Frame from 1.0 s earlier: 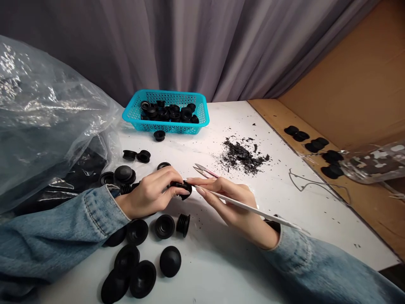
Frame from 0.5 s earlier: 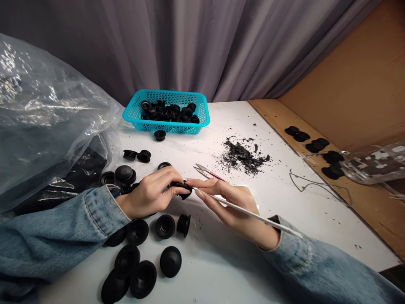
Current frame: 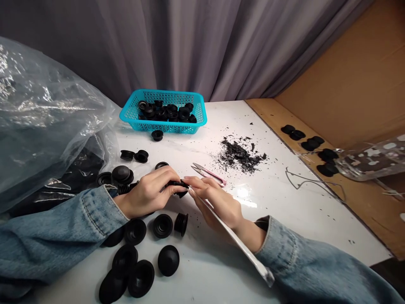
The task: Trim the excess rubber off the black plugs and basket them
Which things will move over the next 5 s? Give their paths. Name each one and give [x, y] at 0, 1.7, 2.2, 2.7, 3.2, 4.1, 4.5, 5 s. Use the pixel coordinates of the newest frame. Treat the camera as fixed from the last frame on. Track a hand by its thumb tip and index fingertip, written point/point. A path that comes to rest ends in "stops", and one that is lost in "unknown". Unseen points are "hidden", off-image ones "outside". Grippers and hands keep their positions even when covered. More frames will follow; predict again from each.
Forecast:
white-handled trimming knife: [230, 233] [235, 183] [231, 184] [230, 183] [235, 189] [233, 189] [224, 178] [226, 179]
black rubber plug: [180, 188] [170, 139] [166, 117] hidden hidden hidden hidden hidden
black rubber plug: hidden [170, 186] [170, 186] [170, 184] [175, 180] [181, 173] [182, 171] [183, 176]
left hand: [184, 188]/[183, 189] [173, 142]/[179, 126] [166, 124]/[159, 131] [164, 188]/[176, 184] [174, 190]/[182, 178] [188, 197]/[187, 170] [186, 189]/[187, 165] [187, 189]/[184, 177]
right hand: [195, 193]/[189, 199] [205, 167]/[211, 185] [202, 169]/[208, 187] [199, 169]/[207, 186] [201, 176]/[198, 188] [201, 180]/[198, 190] [204, 172]/[205, 177] [202, 175]/[205, 185]

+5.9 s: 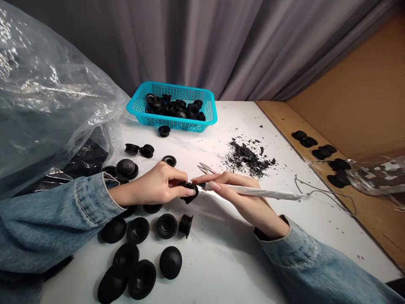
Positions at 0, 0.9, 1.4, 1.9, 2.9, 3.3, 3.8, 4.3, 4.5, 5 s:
white-handled trimming knife: [251, 192] [236, 222] [254, 191] [257, 192] [255, 185] [255, 187] [263, 212] [253, 180] [246, 182] [258, 203]
black rubber plug: [189, 192] [186, 193] [189, 188] [191, 186] [193, 185] [194, 186] [195, 187] [195, 186] [193, 182] [192, 171]
left hand: [193, 191]/[178, 197] [192, 193]/[177, 201] [193, 186]/[181, 193] [193, 186]/[186, 192] [193, 185]/[187, 191] [194, 185]/[187, 191] [195, 188]/[191, 193] [195, 188]/[189, 192] [197, 191]/[193, 184] [198, 182]/[196, 166]
right hand: [211, 184]/[210, 195] [203, 187]/[196, 192] [210, 183]/[207, 190] [211, 184]/[210, 194] [214, 179]/[214, 188] [216, 181]/[217, 191] [213, 190]/[207, 198] [218, 176]/[224, 190] [215, 179]/[219, 190] [210, 189]/[209, 196]

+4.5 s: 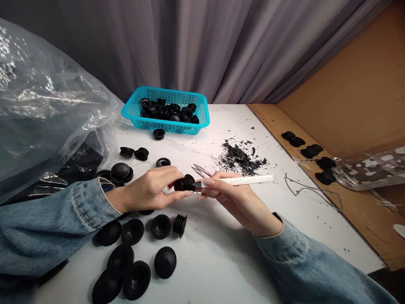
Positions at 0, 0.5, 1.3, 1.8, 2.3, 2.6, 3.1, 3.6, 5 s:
white-handled trimming knife: [234, 182] [245, 201] [239, 189] [229, 180] [233, 180] [236, 179] [240, 181] [232, 185] [240, 186]
black rubber plug: [185, 183] [184, 173] [188, 179] [188, 179] [187, 178] [187, 177] [187, 172] [188, 178] [189, 181]
left hand: [189, 191]/[186, 186] [190, 183]/[188, 168] [190, 189]/[192, 174] [191, 189]/[189, 175] [192, 189]/[190, 175] [189, 189]/[191, 172] [186, 184]/[191, 164] [176, 178]/[197, 174] [184, 186]/[193, 175]
right hand: [205, 180]/[210, 190] [202, 190]/[200, 197] [206, 180]/[205, 190] [208, 175]/[211, 184] [211, 172]/[211, 181] [214, 168]/[221, 185] [218, 170]/[215, 177] [208, 177]/[208, 184] [208, 177]/[210, 188]

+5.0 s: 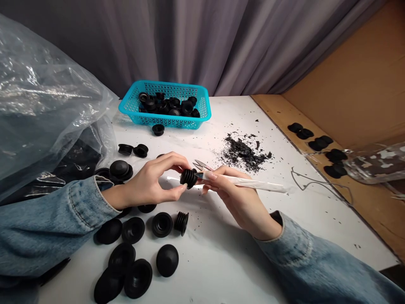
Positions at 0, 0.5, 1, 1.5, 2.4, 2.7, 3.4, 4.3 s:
white-handled trimming knife: [243, 182] [237, 184] [242, 189] [247, 195] [232, 184] [232, 184] [231, 183] [241, 179]
black rubber plug: [189, 177] [184, 180] [182, 182] [184, 180] [179, 182] [179, 184] [180, 184] [187, 177]
left hand: [184, 184]/[193, 171] [179, 178]/[185, 177] [180, 182]/[187, 180] [186, 184]/[192, 177] [179, 182]/[186, 185] [180, 183]/[188, 186] [180, 183]/[188, 186] [191, 190]/[191, 173]
right hand: [208, 173]/[210, 185] [203, 176]/[206, 187] [199, 181]/[201, 192] [200, 181]/[194, 186] [199, 180]/[200, 188] [198, 180]/[199, 188] [198, 180]/[202, 191] [207, 174]/[209, 186]

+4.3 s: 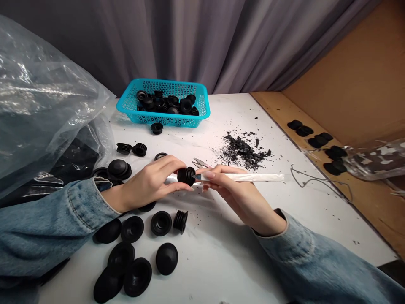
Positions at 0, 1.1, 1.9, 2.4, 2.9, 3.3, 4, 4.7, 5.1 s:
white-handled trimming knife: [239, 177] [245, 172] [177, 172] [209, 127] [214, 129] [214, 125] [202, 134] [226, 126] [222, 127]
black rubber plug: [186, 176] [192, 168] [172, 97] stops
black rubber plug: [161, 157] hidden [132, 170] [141, 150] [158, 147] [161, 146] [161, 146] [163, 141] [167, 146]
left hand: [190, 188]/[190, 172] [190, 182]/[185, 156] [170, 214]/[151, 213] [164, 173]/[149, 143] [171, 165]/[164, 143] [172, 161]/[167, 143] [165, 149]/[163, 151] [168, 155]/[168, 138] [172, 159]/[172, 140]
right hand: [205, 172]/[208, 185] [208, 164]/[209, 174] [150, 179]/[152, 185] [162, 139]/[176, 157] [175, 139]/[183, 156] [178, 134]/[189, 147] [180, 145]/[184, 147] [179, 140]/[184, 152] [182, 137]/[187, 150]

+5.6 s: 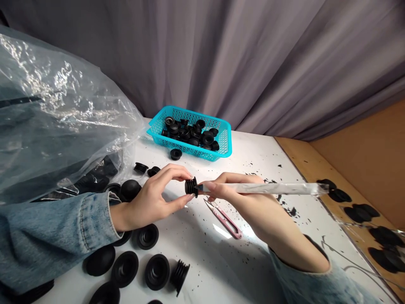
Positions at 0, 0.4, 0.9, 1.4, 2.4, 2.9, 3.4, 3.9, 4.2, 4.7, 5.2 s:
white-handled trimming knife: [261, 188] [264, 190] [233, 182] [258, 199] [260, 211] [259, 211] [253, 232] [254, 203] [246, 182] [252, 189] [253, 185]
black rubber plug: [192, 187] [192, 191] [185, 194] [184, 194] [185, 200] [184, 201] [185, 200] [189, 198] [190, 193] [192, 193] [194, 191]
left hand: [192, 194]/[194, 181] [189, 195]/[195, 186] [182, 194]/[187, 192] [182, 193]/[186, 193] [185, 199]/[189, 198] [185, 199]/[190, 200] [185, 198]/[189, 198] [189, 200]/[193, 194] [191, 198]/[194, 188] [194, 202]/[194, 188] [194, 198]/[198, 184]
right hand: [206, 183]/[208, 199] [207, 184]/[209, 200] [202, 184]/[206, 192] [204, 192]/[210, 208] [205, 202]/[197, 206] [205, 200]/[197, 208] [205, 201]/[195, 212] [206, 187]/[202, 194] [208, 183]/[212, 194] [205, 187]/[205, 202] [207, 182]/[210, 197]

